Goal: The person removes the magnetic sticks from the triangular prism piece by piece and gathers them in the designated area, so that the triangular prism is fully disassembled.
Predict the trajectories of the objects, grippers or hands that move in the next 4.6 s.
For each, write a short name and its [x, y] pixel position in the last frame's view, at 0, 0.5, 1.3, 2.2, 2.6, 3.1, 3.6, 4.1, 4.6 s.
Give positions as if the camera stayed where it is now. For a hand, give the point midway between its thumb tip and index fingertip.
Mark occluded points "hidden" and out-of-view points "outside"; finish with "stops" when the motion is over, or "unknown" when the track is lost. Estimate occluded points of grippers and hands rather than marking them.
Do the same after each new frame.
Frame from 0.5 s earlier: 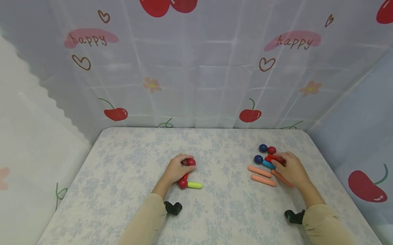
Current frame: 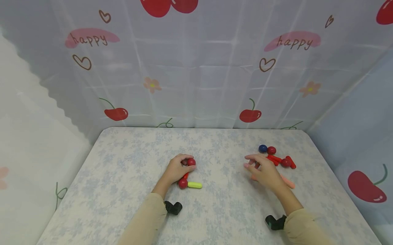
red magnetic ball: [192, 162] [191, 162] [191, 162] [191, 163] [191, 164] [191, 165] [191, 164] [194, 164] [200, 164]
left hand: [197, 162] [197, 162] [196, 162] [195, 162] [190, 167] [191, 177] stops
right hand: [245, 162] [213, 179] [214, 172] [218, 170] [217, 166] [204, 162] [195, 163] [194, 166] [197, 167]

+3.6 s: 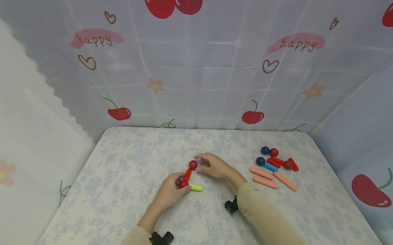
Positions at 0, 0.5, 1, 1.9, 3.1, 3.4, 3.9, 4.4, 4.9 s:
red magnetic ball: [193, 165] [196, 164] [201, 164] [232, 159] [286, 169] stops
short red magnetic stick: [188, 174] [190, 174] [190, 174] [190, 173] [190, 174] [190, 174] [194, 177] [197, 181] [198, 180]
short yellow-green magnetic stick: [196, 188] [194, 189] [193, 188] [192, 188] [192, 188] [192, 188] [192, 192] stops
right hand: [197, 164] [196, 166] [198, 167] [229, 159] [284, 169] [286, 171] [272, 163] [245, 164] [227, 168]

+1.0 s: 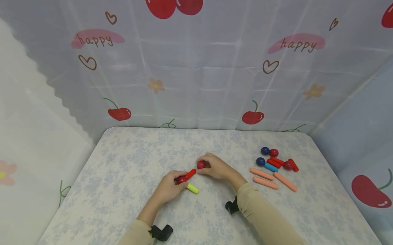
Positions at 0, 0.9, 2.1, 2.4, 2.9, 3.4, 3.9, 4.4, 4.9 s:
red magnetic ball: [201, 165] [232, 159] [286, 169] stops
short red magnetic stick: [190, 174] [191, 174] [190, 174] [190, 174] [194, 177] [197, 181] [198, 180] stops
red magnetic ball: [181, 180] [181, 180] [182, 180] [181, 180] [184, 180] [185, 180] [187, 180] stops
right hand: [198, 168] [230, 159] [284, 169] [286, 171] [272, 163] [245, 164] [227, 168] [212, 175] [203, 182]

